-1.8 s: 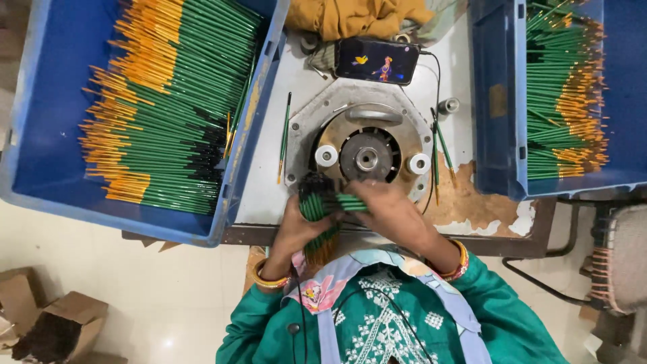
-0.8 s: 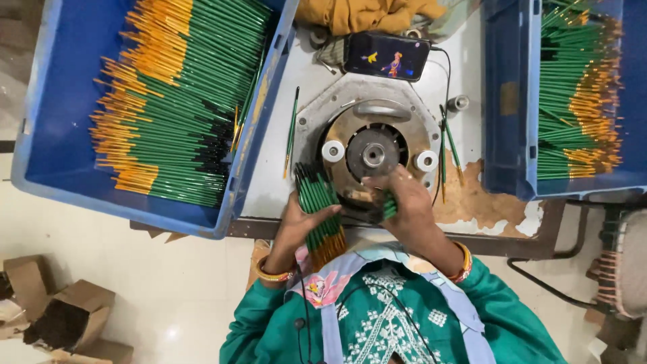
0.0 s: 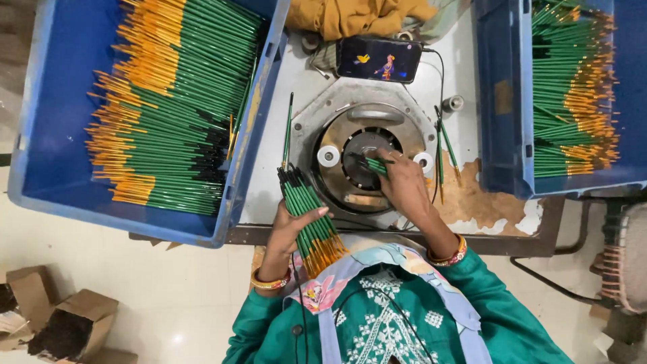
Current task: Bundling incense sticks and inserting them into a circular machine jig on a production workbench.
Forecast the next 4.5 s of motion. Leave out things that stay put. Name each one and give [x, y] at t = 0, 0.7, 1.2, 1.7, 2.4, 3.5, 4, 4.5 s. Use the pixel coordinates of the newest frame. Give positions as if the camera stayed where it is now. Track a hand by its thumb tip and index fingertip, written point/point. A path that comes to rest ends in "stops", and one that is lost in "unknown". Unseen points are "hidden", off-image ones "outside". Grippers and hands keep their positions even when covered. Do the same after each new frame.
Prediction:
large bundle of green and yellow sticks: [309, 219] [315, 212] [311, 215] [312, 216] [322, 215] [318, 219] stops
small bunch of green and yellow sticks: [382, 168] [387, 166] [399, 191] [387, 170] [396, 179] [410, 160] [388, 183] [384, 186]
left hand: [323, 214]/[318, 203] [328, 204]/[325, 196] [329, 210]/[322, 198] [325, 204]/[321, 195] [342, 218]/[335, 204] [334, 223]/[324, 198] [344, 227]/[337, 200] [343, 226]/[336, 201]
right hand: [380, 180]/[375, 159] [392, 181]/[391, 155] [385, 192]/[378, 169] [395, 176]/[401, 156] [386, 185]/[385, 165] [385, 172]/[398, 168] [365, 183]/[364, 180] [372, 177]/[362, 167]

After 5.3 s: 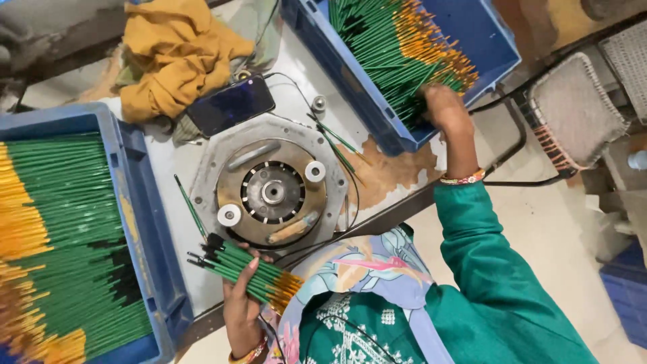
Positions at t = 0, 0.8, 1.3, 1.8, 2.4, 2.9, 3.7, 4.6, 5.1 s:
large bundle of green and yellow sticks: [246, 273] [249, 282] [250, 277] [257, 264] [249, 274] [255, 269] [259, 276] [250, 281] [252, 275]
small bunch of green and yellow sticks: hidden [315, 199] [282, 194] [280, 248] [281, 192] [273, 240] [289, 201] [291, 201] [280, 201]
left hand: [256, 262]/[247, 245] [237, 267]/[241, 253] [255, 266]/[250, 256] [275, 268]/[262, 251] [258, 264]/[253, 259] [276, 267]/[261, 251] [267, 269]/[262, 253] [255, 268]/[251, 260] [270, 271]/[262, 261]
right hand: [429, 106]/[421, 93] [315, 194]/[313, 191] [281, 200]/[276, 196] [282, 254]/[287, 241] [280, 200]/[267, 191] [282, 226]/[275, 219] [288, 205]/[273, 198] [296, 205]/[285, 192] [285, 215]/[272, 205]

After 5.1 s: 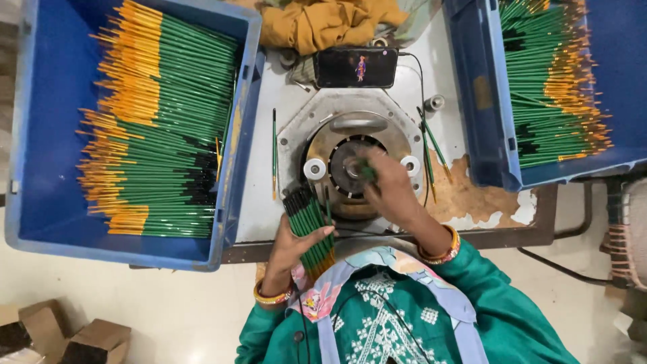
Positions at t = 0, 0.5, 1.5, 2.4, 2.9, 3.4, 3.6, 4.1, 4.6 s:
large bundle of green and yellow sticks: [309, 229] [304, 236] [304, 232] [306, 232] [302, 239] [309, 236] [304, 234] [299, 239] [312, 227]
small bunch of green and yellow sticks: [369, 174] [369, 181] [382, 183] [390, 202] [372, 183] [372, 200] [375, 218] [368, 179] [354, 219]
left hand: [327, 232]/[322, 220] [307, 216]/[309, 206] [314, 218]/[310, 208] [322, 231]/[318, 217] [308, 227]/[306, 214] [330, 242]/[324, 225] [324, 232]/[319, 216] [307, 228]/[306, 217] [331, 237]/[325, 220]
right hand: [366, 188]/[360, 174] [375, 183]/[370, 167] [386, 189]/[382, 171] [372, 220]/[365, 207] [370, 182]/[363, 165] [367, 191]/[363, 176] [371, 228]/[365, 217] [370, 185]/[366, 165] [359, 232]/[352, 217]

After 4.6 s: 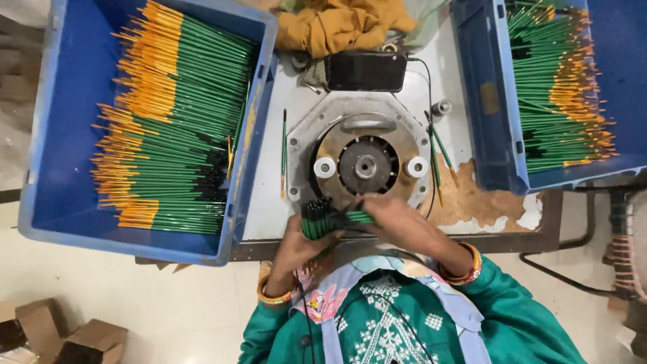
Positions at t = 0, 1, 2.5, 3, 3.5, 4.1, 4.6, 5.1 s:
large bundle of green and yellow sticks: [318, 224] [319, 233] [316, 233] [316, 226] [303, 221] [309, 229] [308, 228] [306, 223]
small bunch of green and yellow sticks: [361, 216] [368, 217] [379, 183] [395, 210] [454, 160] [379, 171] [416, 178] [383, 175]
left hand: [337, 235]/[331, 218] [337, 235]/[333, 219] [334, 228]/[328, 215] [328, 219]/[324, 207] [313, 210]/[310, 201] [319, 224]/[316, 213] [326, 219]/[322, 208] [317, 212]/[317, 205]
right hand: [366, 230]/[359, 215] [357, 229]/[364, 215] [382, 192]/[377, 169] [374, 209]/[376, 214] [426, 159]/[433, 154] [378, 184]/[372, 165] [394, 185]/[392, 176] [384, 180]/[381, 161]

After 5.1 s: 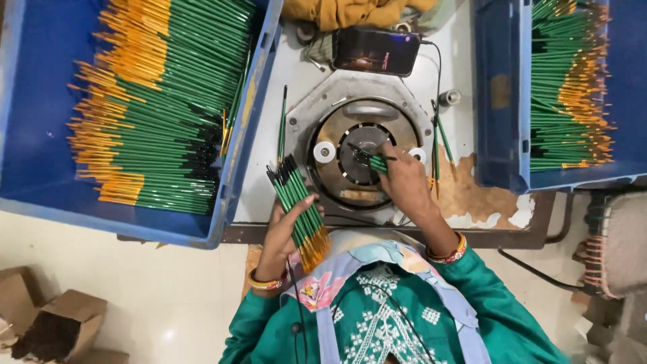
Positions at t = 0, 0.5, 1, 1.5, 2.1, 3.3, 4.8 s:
small bunch of green and yellow sticks: [382, 164] [381, 159] [416, 179] [377, 165] [393, 174] [380, 174] [380, 171]
left hand: [311, 200]/[312, 193] [325, 219]/[321, 207] [318, 200]/[317, 194] [317, 210]/[312, 205] [315, 207]/[313, 195] [319, 208]/[316, 199] [324, 213]/[318, 197]
right hand: [382, 169]/[380, 150] [378, 172]/[376, 150] [393, 174]/[393, 159] [377, 175]/[371, 158] [390, 179]/[390, 161] [380, 181]/[380, 157] [378, 176]/[379, 153]

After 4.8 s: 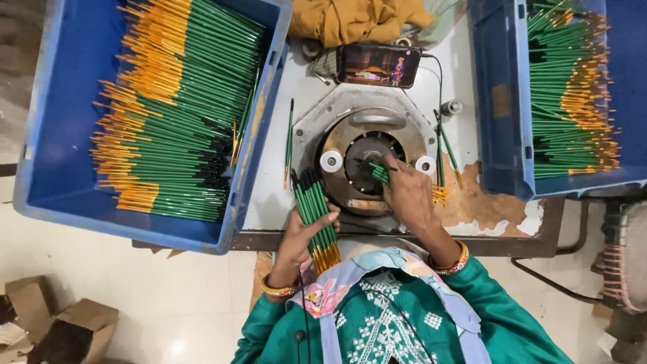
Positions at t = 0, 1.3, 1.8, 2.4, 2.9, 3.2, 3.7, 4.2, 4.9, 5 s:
large bundle of green and yellow sticks: [316, 219] [323, 213] [214, 149] [168, 121] [177, 106] [179, 96] [91, 89] [133, 81] [326, 243] [332, 238]
small bunch of green and yellow sticks: [386, 176] [382, 202] hidden hidden hidden hidden hidden hidden hidden hidden
left hand: [332, 217]/[325, 201] [333, 206]/[327, 181] [240, 141]/[219, 116] [170, 114]/[191, 70] [184, 111]/[183, 97] [175, 104]/[169, 84] [119, 83]/[67, 63] [64, 61]/[73, 68] [334, 223]/[333, 197] [341, 224]/[336, 193]
right hand: [385, 181]/[385, 158] [370, 205]/[365, 198] [580, 150]/[595, 131] [578, 129]/[597, 128] [582, 131]/[586, 133] [586, 131]/[588, 135] [565, 131]/[566, 135] [584, 116]/[586, 119] [304, 208]/[297, 195] [309, 196]/[309, 187]

